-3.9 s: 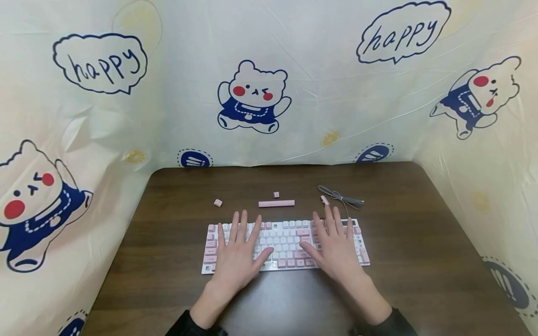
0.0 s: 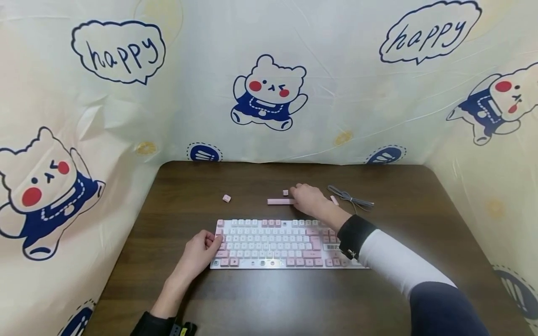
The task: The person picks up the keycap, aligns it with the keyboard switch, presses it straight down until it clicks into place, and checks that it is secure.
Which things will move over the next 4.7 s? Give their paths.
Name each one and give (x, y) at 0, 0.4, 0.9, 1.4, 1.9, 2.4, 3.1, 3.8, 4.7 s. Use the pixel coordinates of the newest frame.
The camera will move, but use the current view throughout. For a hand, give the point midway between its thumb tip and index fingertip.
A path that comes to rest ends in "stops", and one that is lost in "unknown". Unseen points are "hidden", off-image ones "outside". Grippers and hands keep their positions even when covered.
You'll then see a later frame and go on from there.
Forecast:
long pink spacebar keycap: (285, 202) (284, 202) (287, 199) (288, 201) (287, 203) (284, 209) (278, 222) (276, 237) (267, 250)
right hand: (286, 200) (287, 199) (292, 202) (294, 206) (294, 209) (292, 215) (286, 229) (285, 244) (277, 254)

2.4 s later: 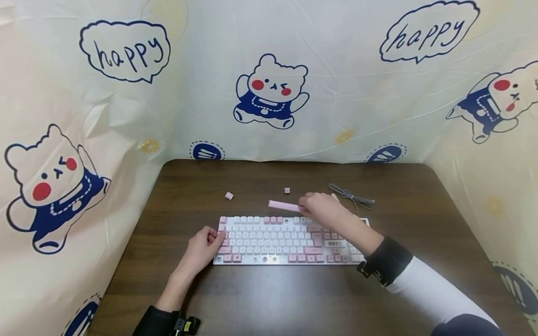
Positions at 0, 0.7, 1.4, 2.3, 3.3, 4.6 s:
long pink spacebar keycap: (286, 206) (280, 219) (279, 233) (270, 246) (262, 255) (264, 256)
left hand: (212, 238) (212, 237) (212, 237) (212, 237) (210, 236) (240, 259)
right hand: (294, 212) (288, 225) (287, 240) (279, 250) (268, 256) (268, 258)

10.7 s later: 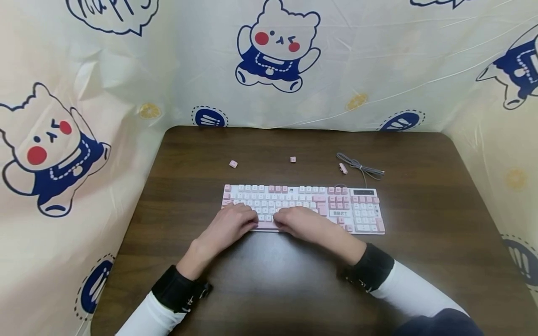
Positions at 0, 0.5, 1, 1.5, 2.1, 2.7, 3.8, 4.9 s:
left hand: (248, 226) (247, 227) (246, 228) (247, 227) (219, 203) (214, 206) stops
right hand: (270, 229) (272, 228) (272, 230) (273, 229) (281, 228) (298, 221) (321, 217) (340, 193)

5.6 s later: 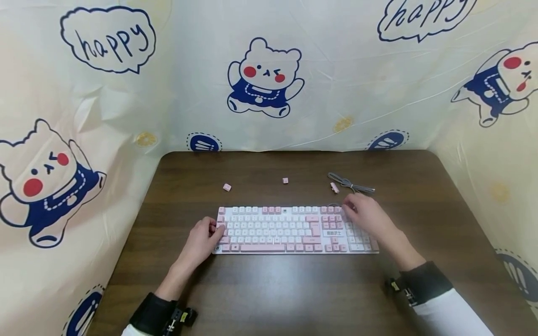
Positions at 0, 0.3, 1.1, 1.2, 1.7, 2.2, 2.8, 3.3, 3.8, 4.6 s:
short oblong pink keycap: (335, 188) (335, 188) (334, 187) (334, 187) (335, 188) (338, 189) (349, 195) (360, 205) (367, 215) (371, 227)
right hand: (335, 208) (335, 198) (326, 184) (325, 184) (327, 187) (330, 188) (340, 196) (351, 206) (359, 216) (364, 229)

